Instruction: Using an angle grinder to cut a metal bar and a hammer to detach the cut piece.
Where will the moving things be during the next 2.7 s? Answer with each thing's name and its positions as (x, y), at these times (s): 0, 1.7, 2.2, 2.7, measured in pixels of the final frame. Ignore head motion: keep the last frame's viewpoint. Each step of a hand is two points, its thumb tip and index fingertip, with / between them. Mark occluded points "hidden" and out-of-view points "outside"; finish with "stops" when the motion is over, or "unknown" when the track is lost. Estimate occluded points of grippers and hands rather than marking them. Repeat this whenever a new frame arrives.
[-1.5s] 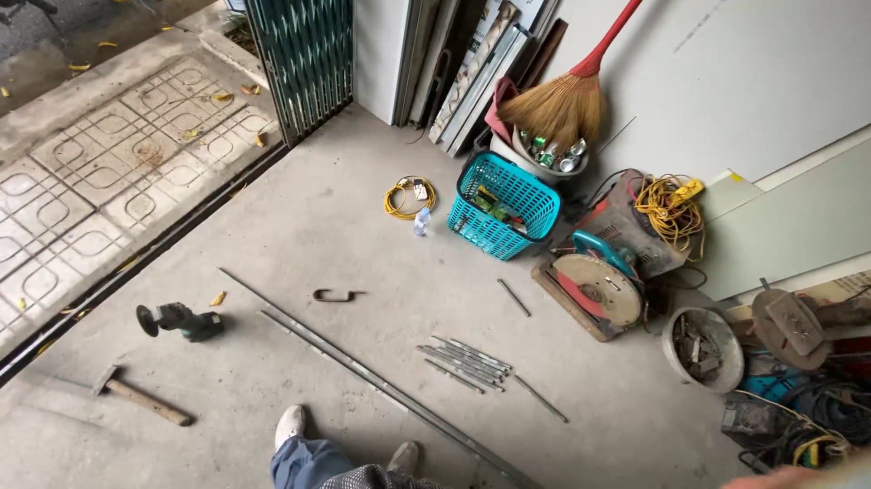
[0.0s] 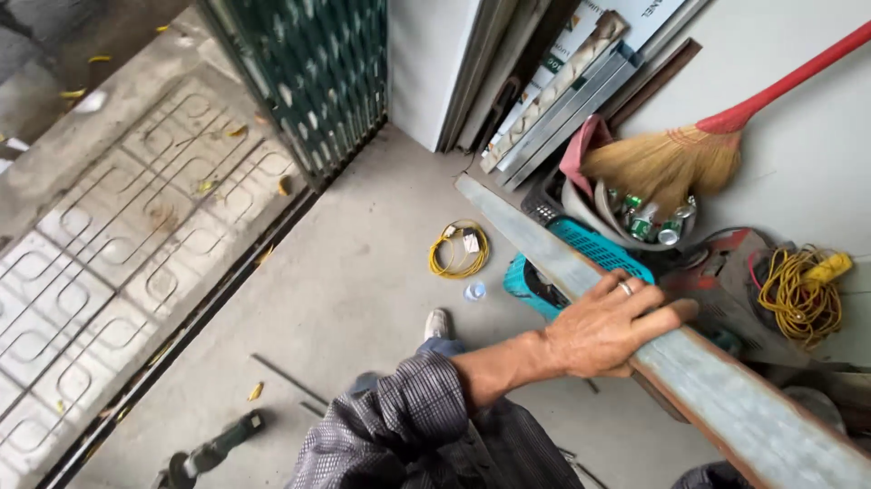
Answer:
galvanized steel bar with rusty edge: (653, 346) hidden (600, 116) (600, 116)
long blue-grey steel bar with hook: hidden (456, 46) (456, 46) (490, 92)
right hand: (806, 468)/(834, 459) (513, 94)/(565, 88) (541, 76)/(572, 63) (501, 113)/(522, 103)

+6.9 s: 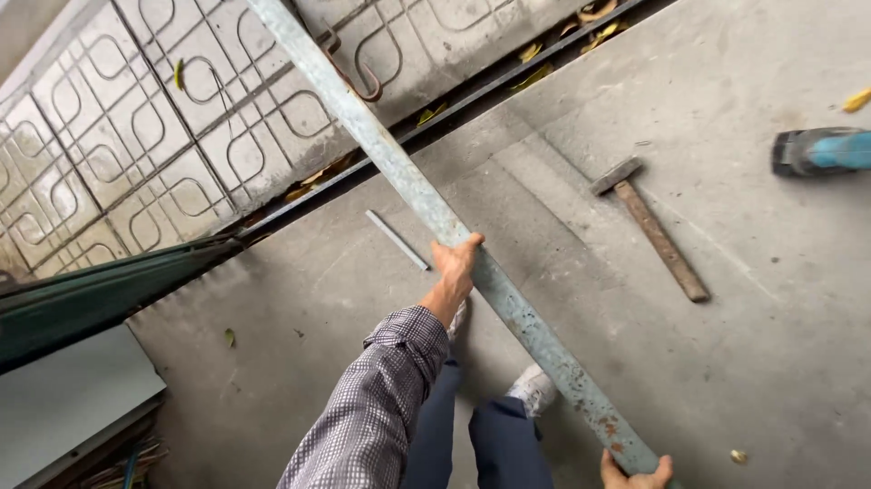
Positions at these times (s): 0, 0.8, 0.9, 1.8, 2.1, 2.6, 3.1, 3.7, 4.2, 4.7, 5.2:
long blue-grey steel bar with hook: (429, 206) (382, 212) (379, 210) (303, 178) stops
teal cordless angle grinder: (837, 151) (837, 151) (837, 151) outside outside (853, 345) (375, 79) (214, 72) (286, 104) (350, 151) (352, 157)
left hand: (481, 236)/(442, 238) (456, 252)/(442, 277) (454, 255)/(439, 285) (350, 308)/(347, 302) (371, 299)/(364, 288) (622, 462)/(661, 283) (419, 276)/(403, 174) (324, 206)/(317, 150) (405, 209)/(374, 177) (456, 241)/(413, 207) (463, 246)/(408, 187)

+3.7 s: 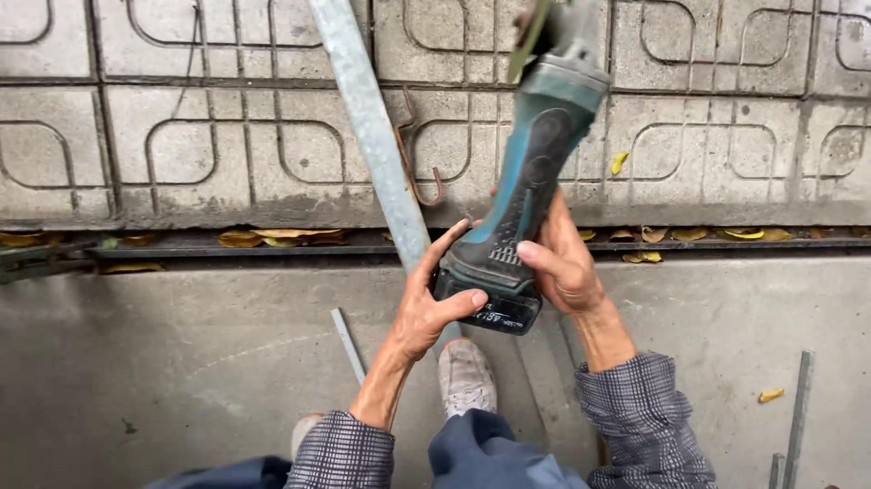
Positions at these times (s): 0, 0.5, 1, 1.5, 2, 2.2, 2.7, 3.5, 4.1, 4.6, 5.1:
teal cordless angle grinder: (533, 170) (499, 186) (474, 224) (462, 224) (461, 226) (464, 230) (467, 235) (459, 228) (461, 213) (461, 206) (467, 215)
left hand: (485, 299)/(470, 221) (517, 317)/(479, 257) (535, 359)/(477, 289) (523, 356)/(501, 282) (528, 357)/(506, 284) (500, 330)/(474, 276) (463, 309)/(428, 264) (521, 353)/(512, 291) (528, 336)/(516, 278) (528, 325)/(518, 268) (533, 342)/(511, 276)
right hand: (521, 251)/(524, 170) (514, 252)/(507, 205) (493, 273)/(505, 215) (489, 269)/(490, 217) (490, 269)/(489, 218) (487, 267)/(488, 216) (489, 270)/(489, 222) (490, 265)/(489, 219) (489, 250)/(492, 205) (487, 240)/(486, 197) (497, 254)/(510, 215)

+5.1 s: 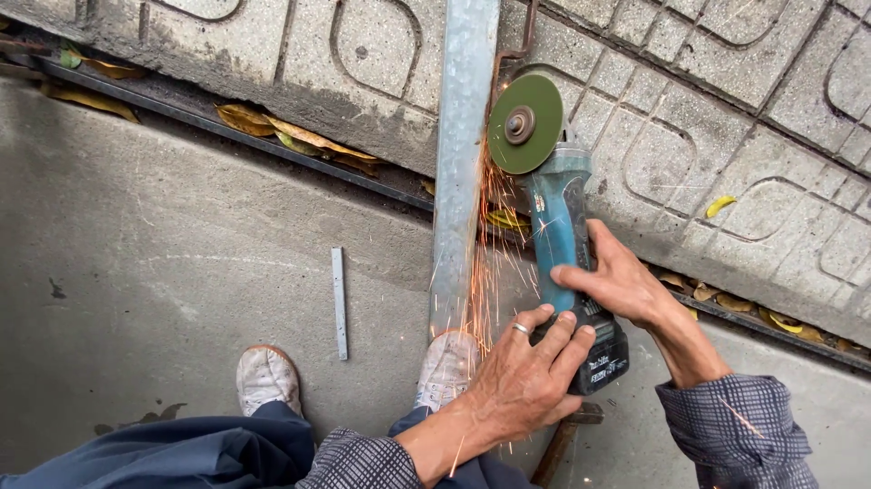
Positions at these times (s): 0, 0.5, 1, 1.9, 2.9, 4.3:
right hand: (558, 271)/(586, 224) (554, 254)/(566, 215) (554, 250)/(567, 211) stops

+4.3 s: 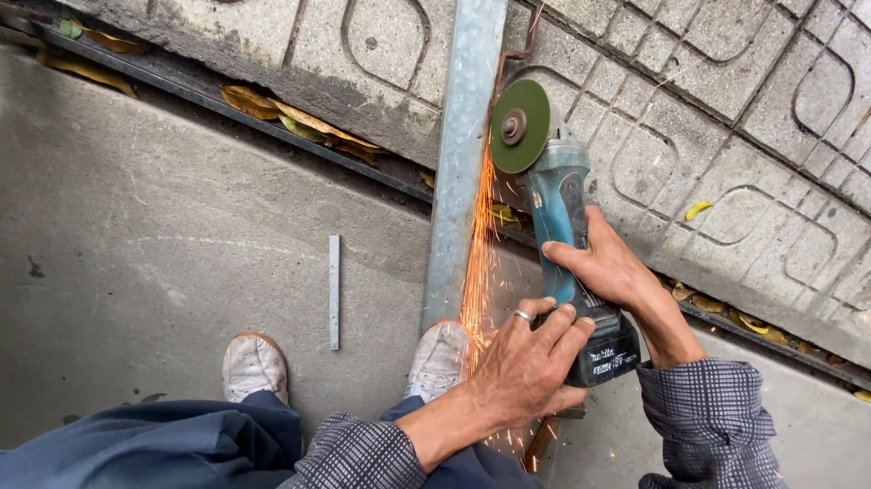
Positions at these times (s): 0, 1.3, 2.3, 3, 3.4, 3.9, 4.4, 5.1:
teal cordless angle grinder: (559, 227) (564, 220) (563, 220) (563, 220) (564, 205) (562, 218) (563, 226) (569, 195)
left hand: (576, 401)/(587, 325) (573, 390)/(586, 319) (571, 387)/(584, 317) (569, 384)/(585, 316) (569, 375)/(583, 304) (568, 381)/(583, 314) (571, 389)/(586, 319) (576, 360)/(591, 293)
right hand: (549, 248)/(565, 216) (552, 242)/(573, 211) (551, 238)/(574, 209) (551, 238)/(572, 206) (550, 227)/(571, 193) (548, 237)/(572, 204) (550, 243)/(572, 212) (556, 214)/(578, 181)

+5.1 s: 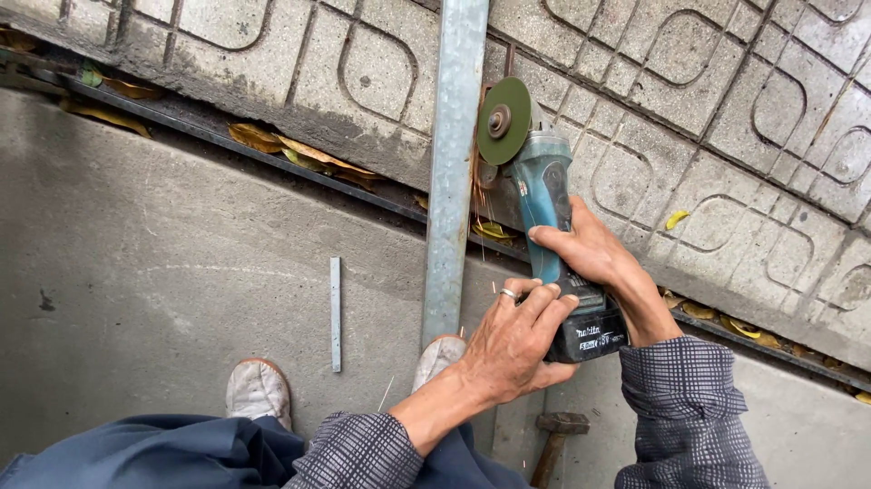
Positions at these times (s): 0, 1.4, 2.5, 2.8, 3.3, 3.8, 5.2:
teal cordless angle grinder: (546, 213) (552, 201) (551, 179) (552, 177) (555, 187) (554, 171) (555, 164)
left hand: (564, 366)/(571, 299) (582, 362)/(590, 288) (594, 342)/(600, 265) (592, 343)/(600, 265) (591, 342)/(599, 269) (584, 338)/(593, 267) (571, 325)/(581, 253)
right hand: (536, 232)/(555, 203) (541, 223)/(543, 184) (544, 200)/(544, 169) (545, 200)/(542, 166) (543, 206)/(544, 178) (542, 196)/(542, 169) (542, 186)/(550, 158)

